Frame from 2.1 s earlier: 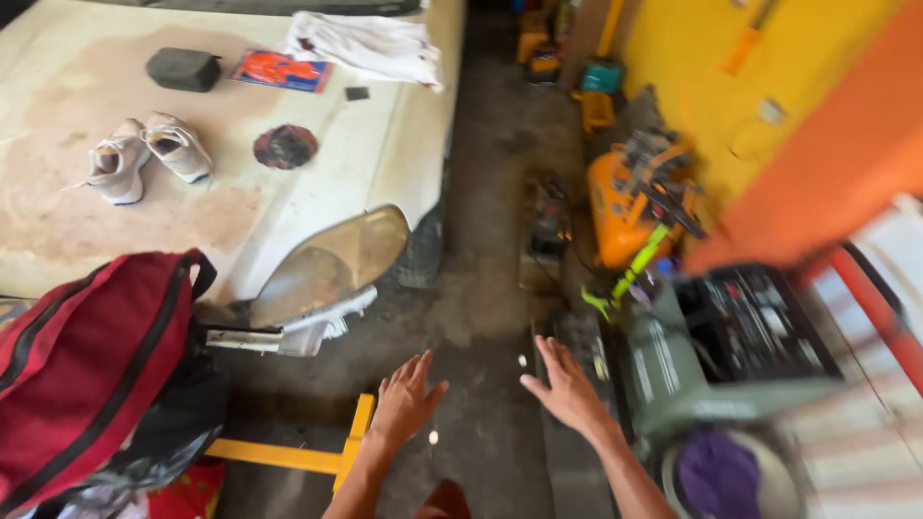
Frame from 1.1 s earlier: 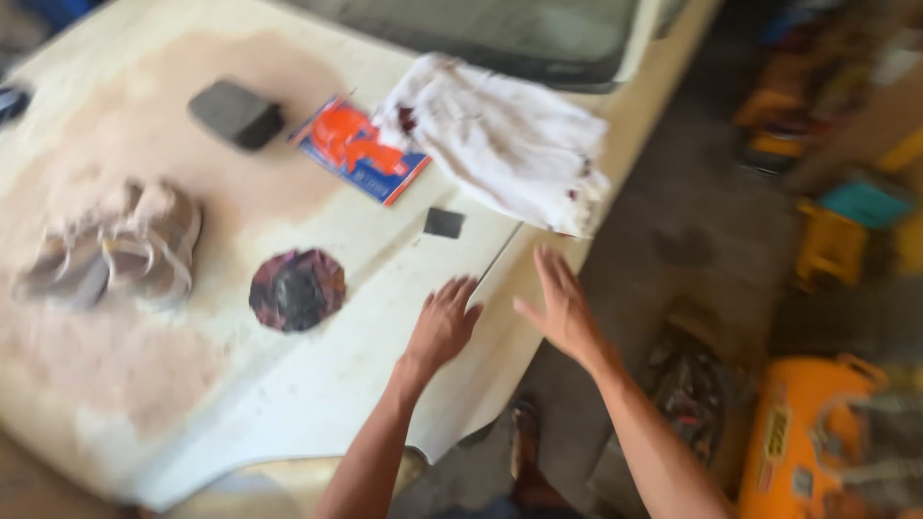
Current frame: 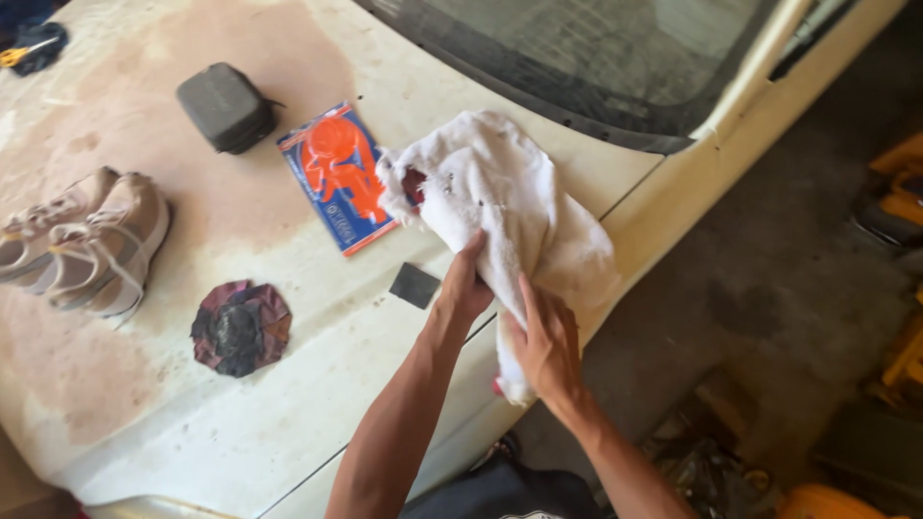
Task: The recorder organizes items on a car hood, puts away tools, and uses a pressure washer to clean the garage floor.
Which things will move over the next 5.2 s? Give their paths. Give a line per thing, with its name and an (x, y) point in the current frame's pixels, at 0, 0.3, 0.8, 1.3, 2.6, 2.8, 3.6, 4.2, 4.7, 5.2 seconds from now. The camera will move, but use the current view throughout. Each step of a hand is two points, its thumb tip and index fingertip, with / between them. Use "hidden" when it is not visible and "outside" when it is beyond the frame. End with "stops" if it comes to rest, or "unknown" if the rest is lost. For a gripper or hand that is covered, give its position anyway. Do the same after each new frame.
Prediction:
stained white towel: (498, 213) (503, 233) (602, 298) outside outside outside outside hidden hidden hidden
small black square sheet: (414, 285) (414, 285) (414, 285) (414, 285) (414, 285) (414, 285) (414, 285) (414, 285) (416, 290) (421, 262)
left hand: (480, 230)/(498, 222) (483, 235)/(513, 224) (542, 247)/(555, 228) outside outside outside outside (374, 410)/(361, 374) (349, 318)/(329, 299) (341, 259)/(305, 242)
right hand: (509, 314)/(522, 274) (558, 310)/(509, 327) (718, 397)/(693, 348) outside outside outside outside (466, 471)/(482, 441) (408, 314)/(419, 288) (414, 260)/(416, 252)

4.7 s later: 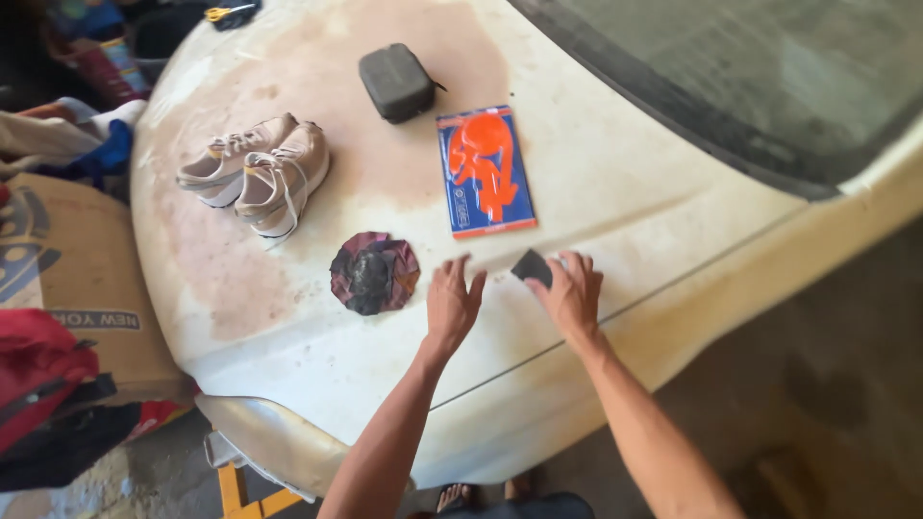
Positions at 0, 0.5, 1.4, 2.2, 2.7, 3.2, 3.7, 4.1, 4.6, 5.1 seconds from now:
small black square sheet: (532, 268) (539, 245) (541, 224) (653, 287) outside outside outside outside outside hidden
round dirty maroon rag: (374, 272) (374, 272) (377, 266) (601, 267) (908, 302) outside outside outside outside outside
left hand: (483, 274)/(467, 254) (474, 226)/(447, 204) (410, 260)/(379, 245) (621, 281)/(618, 267) (905, 246)/outside outside outside outside outside outside
right hand: (529, 284)/(546, 263) (544, 238)/(543, 233) (542, 218)/(547, 219) (671, 285)/(671, 282) outside outside outside outside outside outside

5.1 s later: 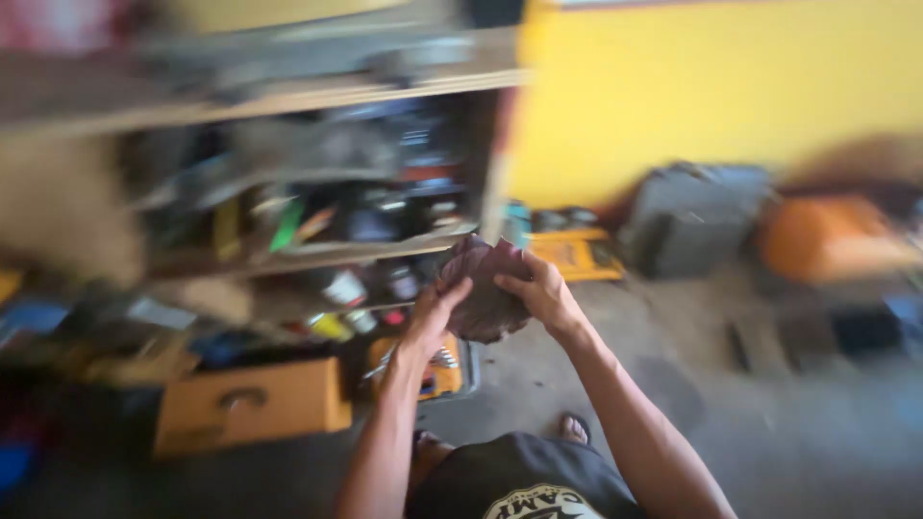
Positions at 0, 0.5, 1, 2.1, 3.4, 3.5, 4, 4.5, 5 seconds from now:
round dirty maroon rag: (486, 288) (813, 332) outside outside outside outside hidden hidden hidden
left hand: (460, 276)/(473, 262) (819, 295)/(811, 297) outside outside outside outside outside unknown
right hand: (497, 281)/(497, 261) (893, 348)/(875, 331) outside outside outside outside outside unknown

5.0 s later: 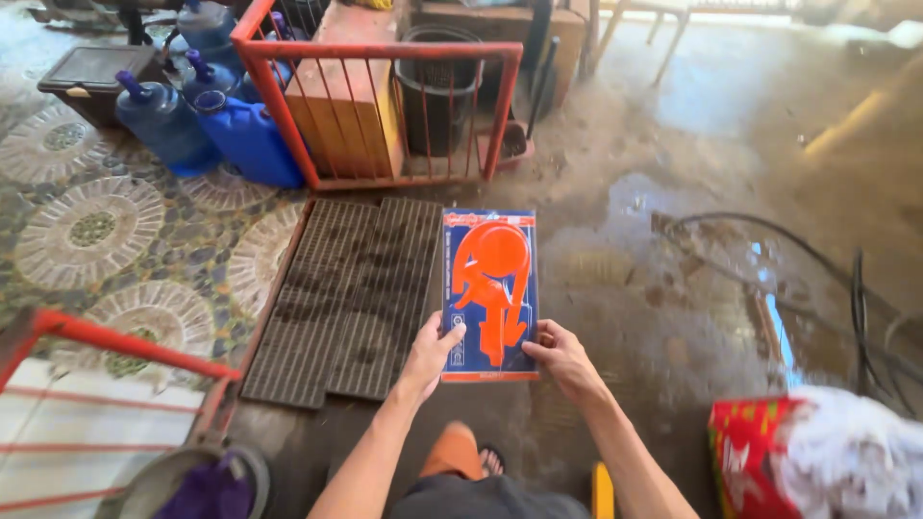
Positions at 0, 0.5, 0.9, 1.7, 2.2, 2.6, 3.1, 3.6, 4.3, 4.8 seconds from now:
blue and orange blister pack: (489, 294) (538, 268) (496, 254) (462, 333) (369, 344) hidden hidden hidden hidden hidden
left hand: (463, 330)/(465, 320) (499, 294)/(509, 292) (464, 299)/(472, 300) (440, 369)/(432, 355) (464, 405)/(471, 373) (342, 384)/(359, 369) (348, 422)/(365, 416) (408, 503)/(420, 513) outside (667, 486)/(682, 469)
right hand: (524, 346)/(521, 333) (555, 333)/(553, 323) (527, 304)/(524, 296) (521, 365)/(516, 363) (489, 437)/(522, 431) (348, 436)/(371, 443) (326, 470)/(336, 489) outside outside outside

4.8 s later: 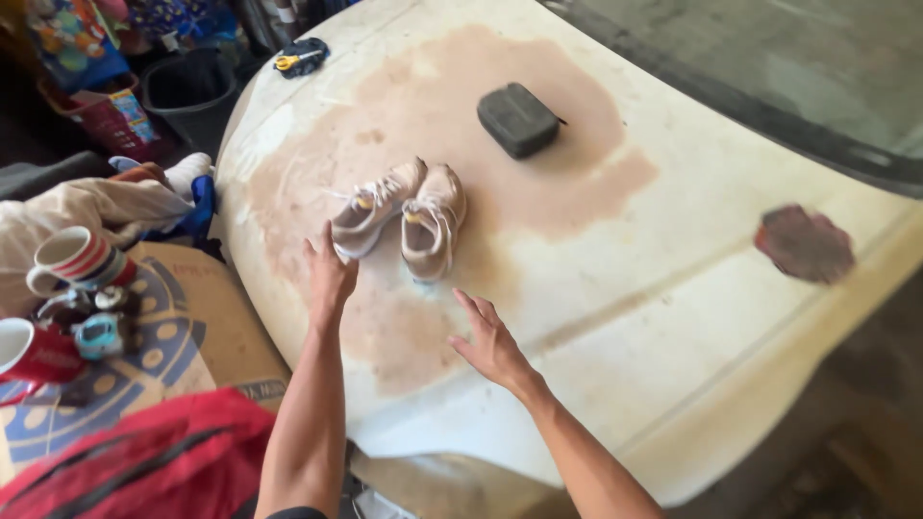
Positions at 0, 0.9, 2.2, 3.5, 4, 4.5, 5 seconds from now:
beige sneaker: (375, 209) (425, 227) hidden hidden hidden hidden hidden
beige sneaker: (433, 222) (471, 232) hidden hidden hidden hidden hidden
left hand: (352, 256)/(318, 219) (432, 285)/(416, 267) unknown
right hand: (452, 343)/(459, 291) (460, 292)/(471, 268) unknown

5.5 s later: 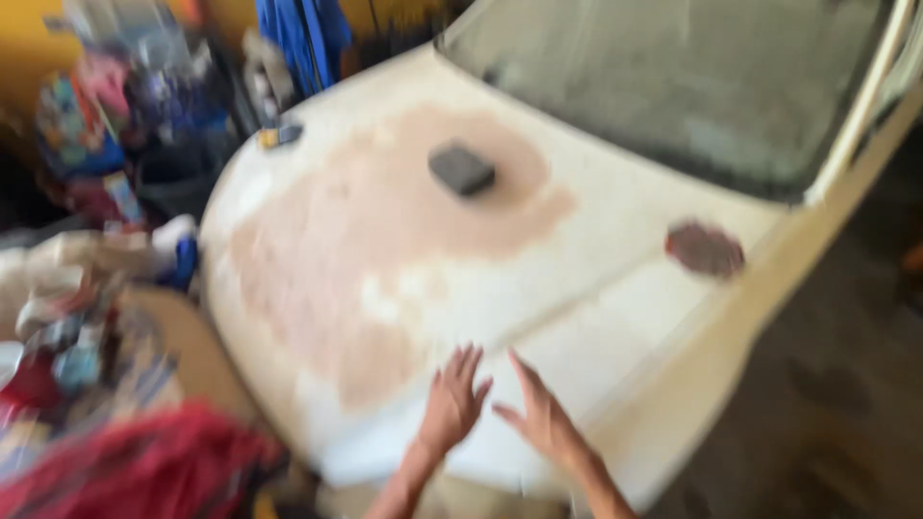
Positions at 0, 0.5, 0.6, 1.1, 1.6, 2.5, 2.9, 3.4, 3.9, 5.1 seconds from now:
black zippered case: (461, 169) (461, 169) (461, 169) (476, 214) (598, 272) outside outside outside outside outside
left hand: (492, 382)/(478, 350) (473, 237)/(458, 224) (469, 221)/(454, 209) (458, 221)/(448, 225) (584, 282)/(563, 271) outside outside outside outside outside
right hand: (499, 415)/(519, 363) (479, 240)/(490, 220) (478, 208)/(486, 196) (508, 218)/(523, 209) (647, 286)/(656, 288) outside outside outside outside outside

